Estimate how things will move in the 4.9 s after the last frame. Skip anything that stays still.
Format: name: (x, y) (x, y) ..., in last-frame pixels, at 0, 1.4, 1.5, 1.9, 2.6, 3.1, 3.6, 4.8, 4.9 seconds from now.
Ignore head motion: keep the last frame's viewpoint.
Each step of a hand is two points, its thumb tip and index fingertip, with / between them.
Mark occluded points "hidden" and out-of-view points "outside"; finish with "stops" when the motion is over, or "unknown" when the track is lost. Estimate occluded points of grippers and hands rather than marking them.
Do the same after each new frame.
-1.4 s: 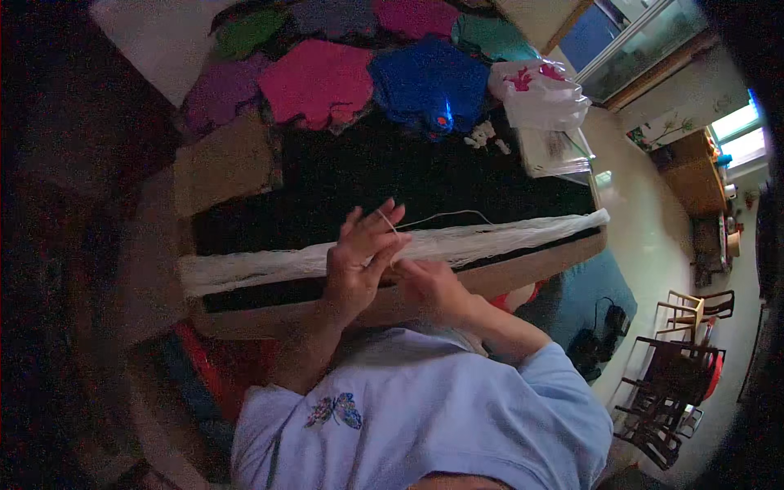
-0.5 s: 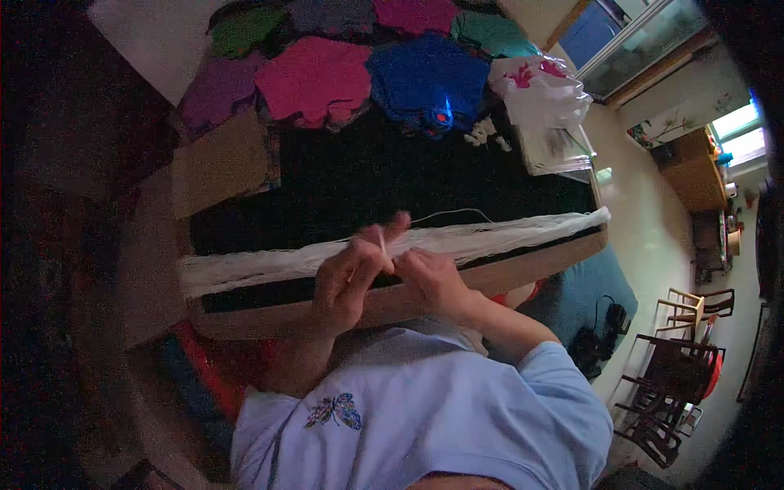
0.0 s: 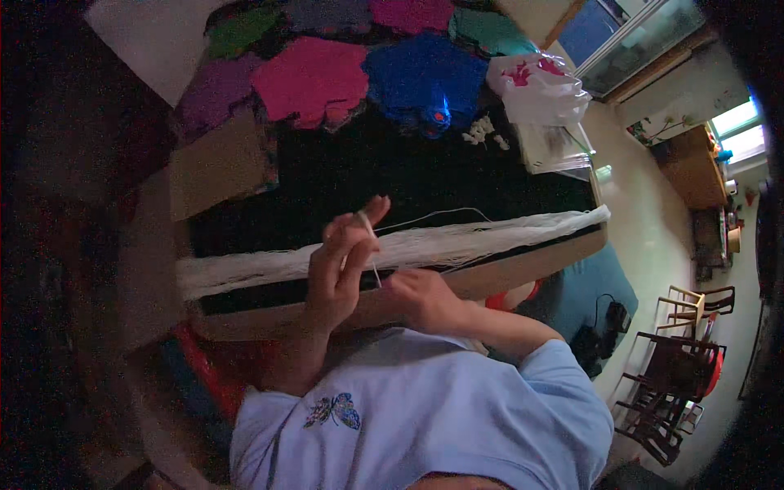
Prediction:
white thread wound into a small bundle: (368, 228) (405, 282) (375, 251) (369, 245) (377, 245) (385, 238) (410, 290) (393, 260) (395, 288)
left hand: (367, 248)/(373, 253) (398, 292)/(406, 291) (372, 262)/(379, 260) (370, 252)/(378, 245) (383, 264)/(385, 253) (378, 264)/(384, 249) (389, 300)/(402, 287) (375, 277)/(382, 260) (382, 300)/(393, 281)
right hand: (397, 306)/(386, 283) (407, 289)/(402, 262) (382, 288)/(385, 272) (382, 298)/(385, 280) (392, 282)/(400, 264) (395, 298)/(394, 290) (410, 279)/(408, 260) (404, 292)/(402, 274) (410, 273)/(404, 253)

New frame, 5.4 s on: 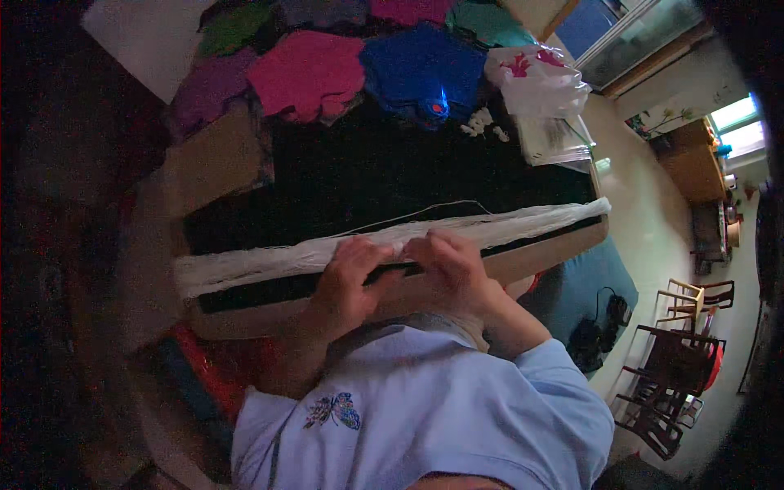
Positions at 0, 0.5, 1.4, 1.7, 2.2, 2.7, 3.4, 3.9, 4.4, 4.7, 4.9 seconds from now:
white thread wound into a small bundle: (398, 250) (395, 242) (398, 225) (404, 243) (399, 247) (400, 248) (400, 247) (410, 252) (414, 252) (419, 254) (410, 235)
left hand: (388, 259)/(389, 246) (382, 247)/(393, 245) (398, 261)/(400, 226) (395, 263)/(397, 245) (390, 265)/(393, 251) (395, 264)/(396, 250) (365, 219)/(374, 214) (400, 256)/(396, 252) (409, 260)/(407, 255) (400, 254)/(400, 248) (403, 249)/(400, 240)
right hand: (416, 271)/(414, 256) (415, 241)/(408, 221) (411, 254)/(408, 246) (411, 256)/(409, 241) (404, 272)/(405, 241) (404, 273)/(407, 246) (418, 256)/(417, 245) (420, 259)/(417, 249) (411, 247)/(410, 236) stops

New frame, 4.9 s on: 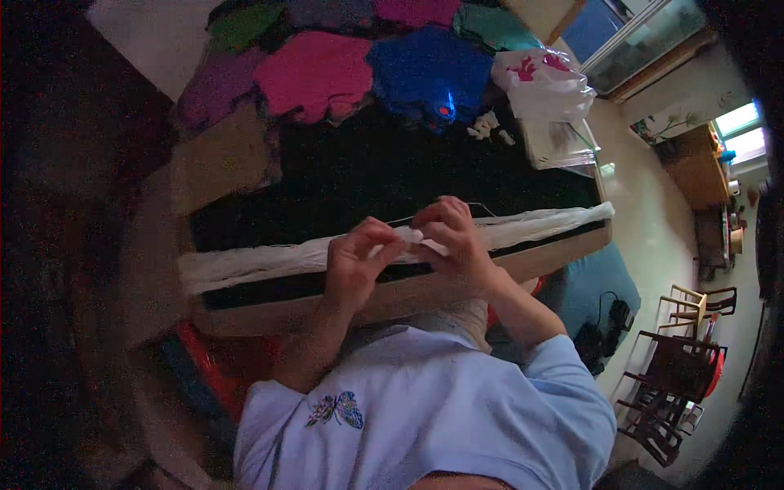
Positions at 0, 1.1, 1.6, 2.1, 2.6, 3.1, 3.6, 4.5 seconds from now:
white thread wound into a small bundle: (413, 236) (455, 167) (476, 154) (497, 142) stops
long white thread strand: (475, 205) (475, 205) (436, 209) (439, 208) (425, 212) (433, 220) (439, 225) (441, 226)
left hand: (406, 251)/(403, 242) (401, 234)/(409, 214) (390, 229)/(398, 219) (396, 234)/(404, 220) (413, 242)/(417, 231) (434, 230)/(431, 207) (420, 244)/(423, 234) (417, 240)/(417, 229)
right hand: (414, 244)/(416, 236) (463, 177)/(461, 171) (498, 138)/(499, 136) (478, 201)/(480, 197) (445, 202)/(446, 200) (442, 217)/(442, 210) (460, 222)/(459, 217) (470, 215)/(465, 209)

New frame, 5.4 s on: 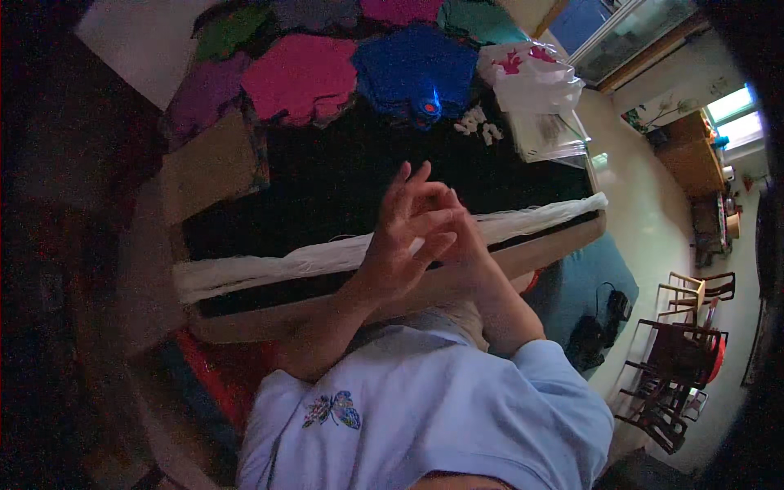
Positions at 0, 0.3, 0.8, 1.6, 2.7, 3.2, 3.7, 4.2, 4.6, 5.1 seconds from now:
long white thread strand: (394, 209) (375, 202) (395, 233) (424, 255) (410, 271) (319, 227) (385, 270) (373, 229) (353, 244) (322, 230)
left hand: (445, 236)/(451, 212) (329, 200)/(349, 172) (389, 244)/(400, 241) (377, 292)/(382, 294) (396, 277)/(398, 282) (260, 224)/(279, 244) (369, 251)/(380, 254) (371, 245)/(378, 251) (342, 241)/(354, 256) (326, 243)/(330, 243)
right hand: (441, 200)/(423, 194) (409, 222)/(405, 214) (415, 231)/(406, 226) (465, 206)/(463, 194) (422, 269)/(419, 263) (416, 264)/(413, 258) (428, 292)/(417, 282) (402, 280)/(395, 267) (389, 258)/(383, 246) (408, 262)/(400, 247)

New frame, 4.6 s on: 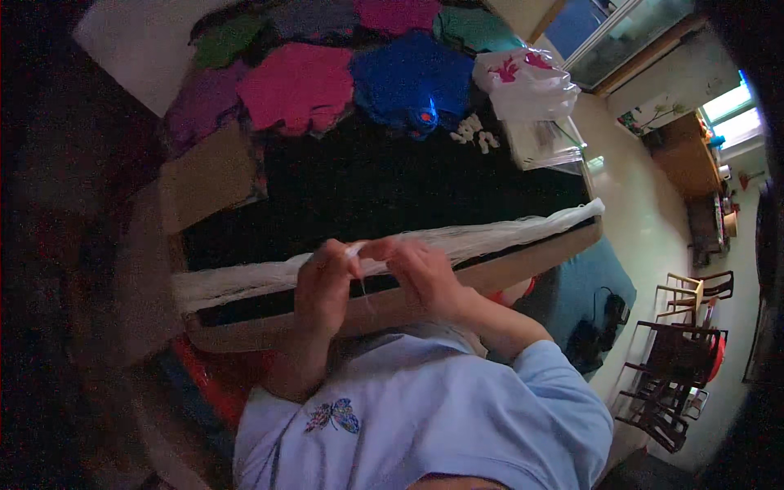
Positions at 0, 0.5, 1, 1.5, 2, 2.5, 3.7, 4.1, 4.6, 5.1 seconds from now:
long white thread strand: (354, 254) (323, 239) (317, 237) (304, 279) (404, 274) (366, 260) (373, 251) (379, 252) (391, 295) (391, 269)
left hand: (343, 251)/(355, 265) (328, 252)/(331, 252) (326, 250)/(330, 243) (291, 293)/(304, 309) (371, 291)/(378, 296) (362, 275)/(373, 276) (376, 274)/(388, 262) (375, 277)/(384, 267) (384, 298)/(394, 288) (378, 280)/(380, 276)
right hand: (389, 266)/(383, 255) (407, 270)/(400, 256) (430, 281)/(415, 266) (446, 236)/(436, 227) (428, 213)/(422, 209) (390, 285)/(388, 268) (393, 306)/(385, 290) (396, 298)/(386, 287) (403, 288)/(393, 268) (405, 305)/(400, 286)

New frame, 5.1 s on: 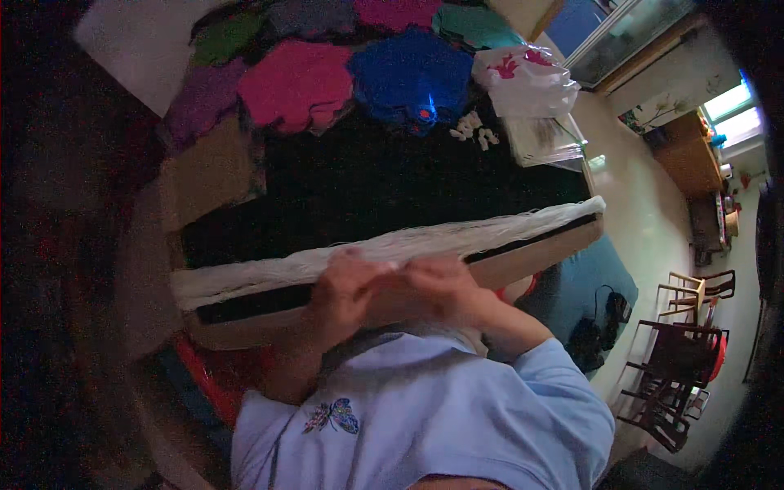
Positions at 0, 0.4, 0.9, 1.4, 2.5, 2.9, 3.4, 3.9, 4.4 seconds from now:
long white thread strand: (391, 266) (399, 288) (368, 244) (394, 264) (389, 269) (387, 257) (394, 251) (390, 266) (404, 250)
left hand: (378, 278)/(380, 273) (378, 284)/(386, 282) (373, 269)/(382, 254) (386, 281)/(388, 260) (376, 270)/(379, 273) (382, 261)/(385, 268) (388, 258)/(390, 258) (380, 247)/(393, 249) (393, 264)/(396, 255)
right hand: (406, 303)/(400, 284) (405, 291)/(398, 273) (394, 292)/(390, 272) (413, 272)/(403, 258) (400, 287)/(395, 263) (405, 274)/(403, 258) (410, 274)/(400, 252) (419, 279)/(411, 270) (411, 247)/(408, 247)

